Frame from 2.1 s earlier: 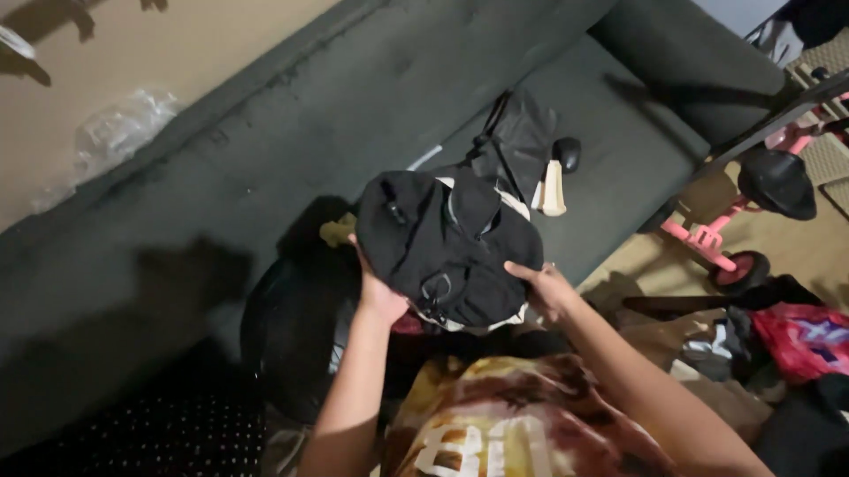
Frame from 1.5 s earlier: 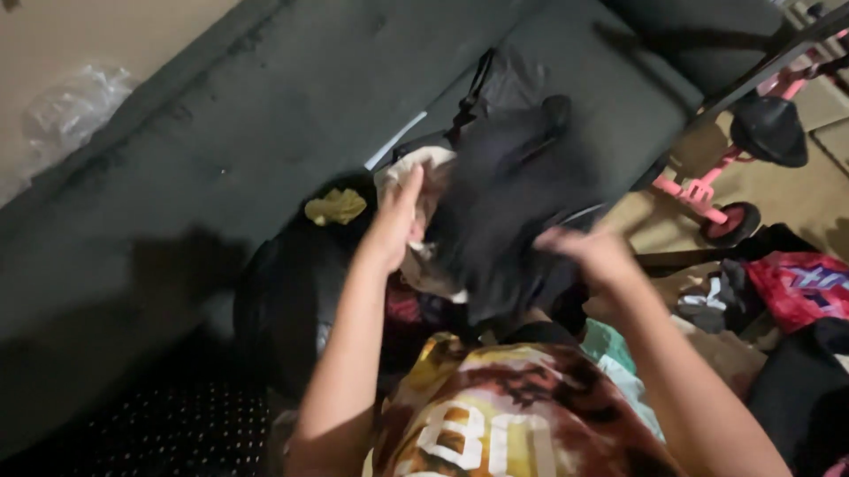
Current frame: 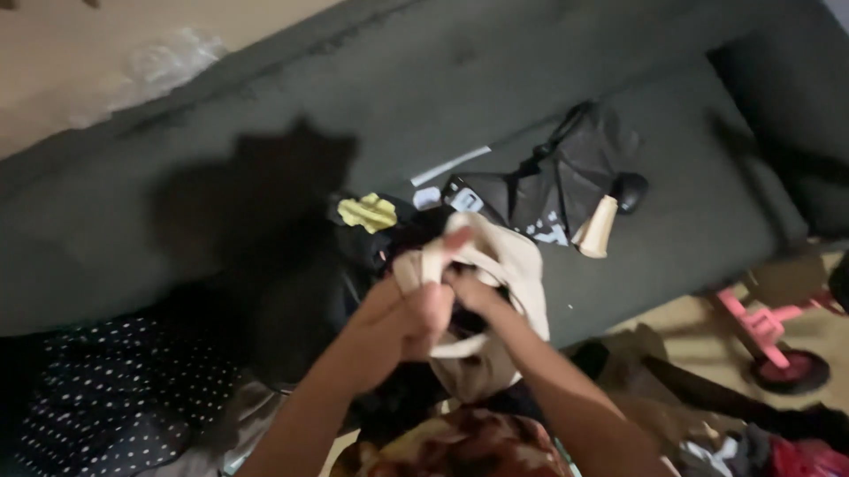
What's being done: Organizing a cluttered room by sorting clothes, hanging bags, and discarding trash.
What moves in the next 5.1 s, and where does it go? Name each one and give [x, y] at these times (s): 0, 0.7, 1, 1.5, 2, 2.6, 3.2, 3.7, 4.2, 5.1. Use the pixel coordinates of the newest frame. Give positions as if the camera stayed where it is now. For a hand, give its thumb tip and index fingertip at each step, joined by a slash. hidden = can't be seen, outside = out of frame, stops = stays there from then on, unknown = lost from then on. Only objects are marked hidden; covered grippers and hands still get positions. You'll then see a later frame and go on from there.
small black fabric bag: [470, 307] [494, 321] [466, 328] [428, 338] [497, 370] hidden hidden hidden hidden hidden
cream canvas tote bag: [488, 298] [486, 314] [488, 304] [442, 340] [485, 352] outside outside hidden hidden outside
red plaid and black clothes bundle: [404, 310] [404, 310] [404, 310] [404, 310] [404, 310] [404, 310] [404, 310] [404, 310] [496, 303] [395, 472]
left hand: [436, 298]/[449, 297] [425, 322]/[445, 305] [568, 411]/[610, 354] [479, 406]/[503, 350] [444, 419]/[450, 390] outside outside unknown
right hand: [445, 281]/[446, 258] [541, 340]/[546, 350] [489, 322]/[492, 327] [504, 393]/[486, 366] [518, 403]/[518, 392] outside outside [385, 324]/[414, 308] [526, 310]/[539, 277] outside

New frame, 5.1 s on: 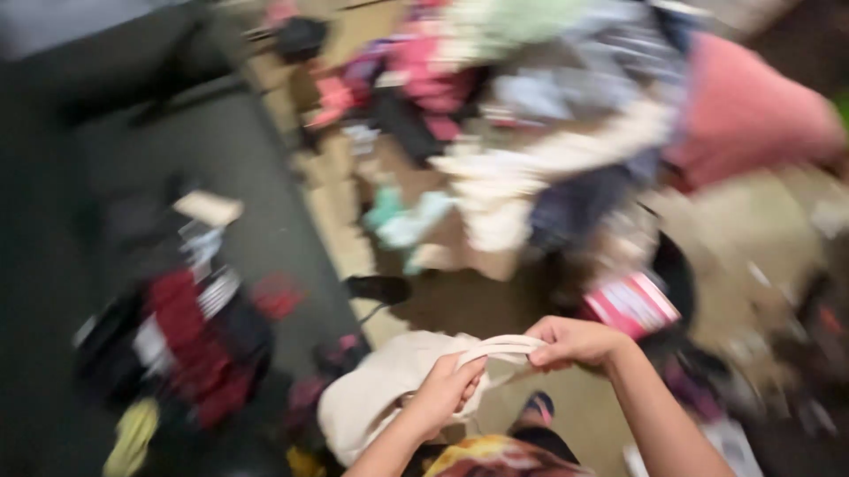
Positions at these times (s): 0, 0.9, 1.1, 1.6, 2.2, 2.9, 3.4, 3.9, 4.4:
cream canvas tote bag: [398, 391] outside outside outside outside outside outside outside outside
left hand: [480, 358]/[477, 377] outside outside outside outside outside outside unknown
right hand: [538, 360]/[527, 370] outside outside outside outside outside unknown

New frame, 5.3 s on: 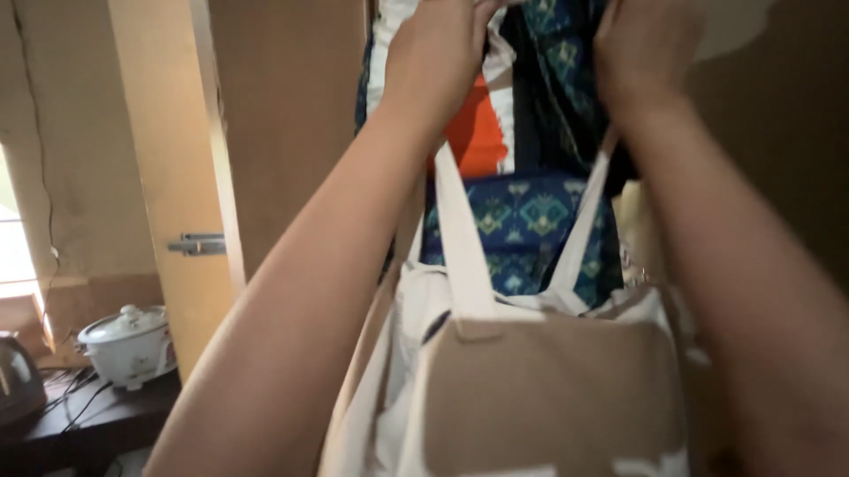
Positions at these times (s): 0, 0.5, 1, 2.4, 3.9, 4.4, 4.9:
cream canvas tote bag: [524, 378] [672, 357] [583, 246] [567, 201] hidden hidden hidden
left hand: [484, 3]/outside outside outside outside unknown

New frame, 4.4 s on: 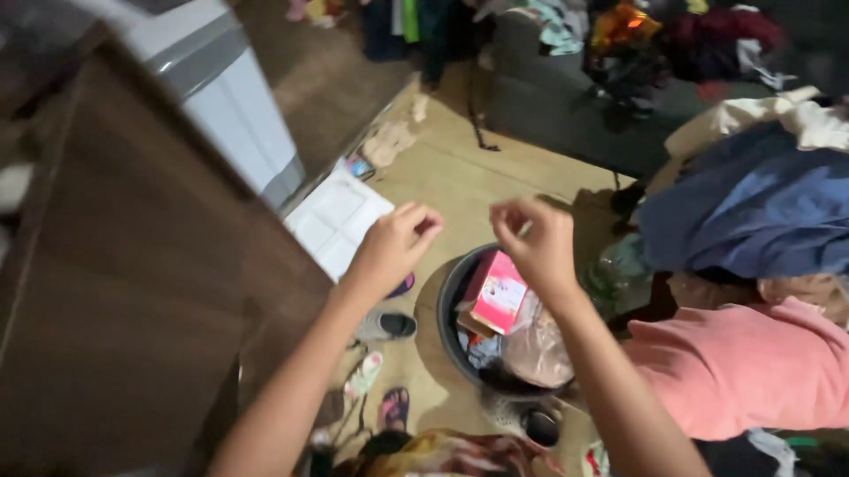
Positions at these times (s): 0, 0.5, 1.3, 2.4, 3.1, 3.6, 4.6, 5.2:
red plaid and black clothes bundle: [716, 42] [716, 42] [716, 42] [722, 47] outside outside [783, 38] [624, 54]
left hand: [438, 229]/[436, 223] [486, 136]/[485, 133] outside outside outside outside outside outside
right hand: [495, 219]/[495, 212] [531, 152]/[534, 150] [654, 13]/[656, 17] [731, 63]/[727, 53] outside outside [734, 91]/[761, 112] [629, 95]/[627, 95]

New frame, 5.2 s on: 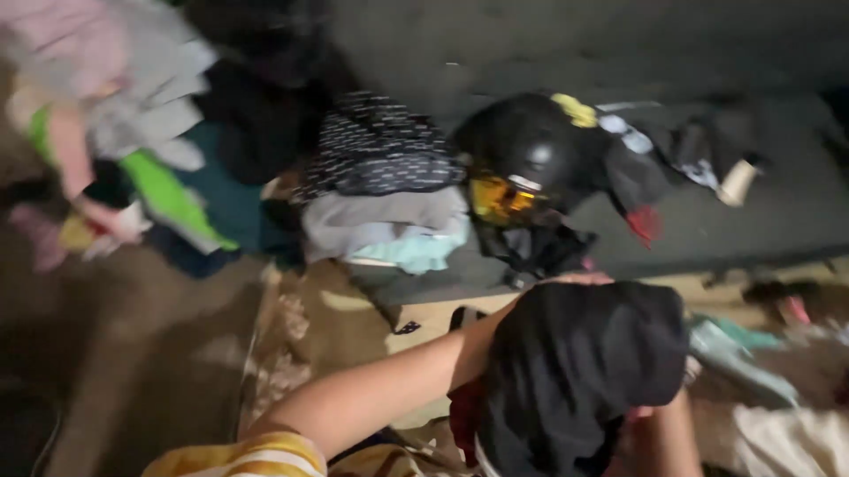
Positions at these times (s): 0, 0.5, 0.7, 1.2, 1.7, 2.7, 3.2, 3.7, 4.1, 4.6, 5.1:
red plaid and black clothes bundle: [577, 371] [322, 306] [254, 249] outside [113, 30] outside outside hidden hidden hidden hidden
black plastic trash bag: [272, 40] [272, 40] [272, 40] [272, 40] [272, 40] [266, 34] [223, 193] [347, 352] outside outside outside
left hand: [531, 269]/[555, 264] [205, 252]/[233, 241] [96, 233]/[97, 205] outside [94, 36]/outside [241, 68]/[245, 62] [141, 189]/[143, 188] [322, 365]/[339, 374] outside outside outside
right hand: [604, 415]/[588, 369] [363, 332]/[359, 312] [282, 261]/[265, 256] outside [156, 58]/[154, 57] [210, 167]/[227, 170] [231, 232]/[240, 230] [367, 413]/[393, 408] outside outside outside

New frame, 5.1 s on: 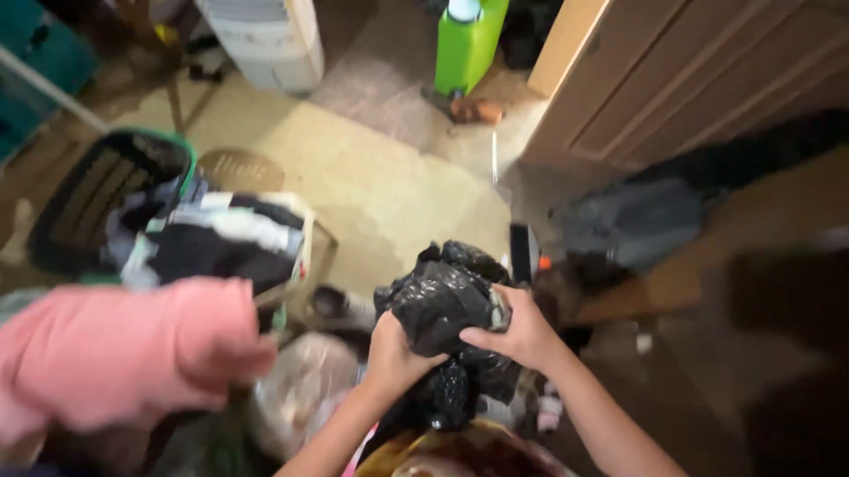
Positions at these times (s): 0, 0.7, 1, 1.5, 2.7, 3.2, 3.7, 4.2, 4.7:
black plastic trash bag: [448, 325] outside outside outside outside outside outside outside outside
left hand: [451, 358]/[442, 303] outside outside outside outside outside outside outside outside
right hand: [463, 336]/[462, 301] outside outside outside outside outside outside outside outside

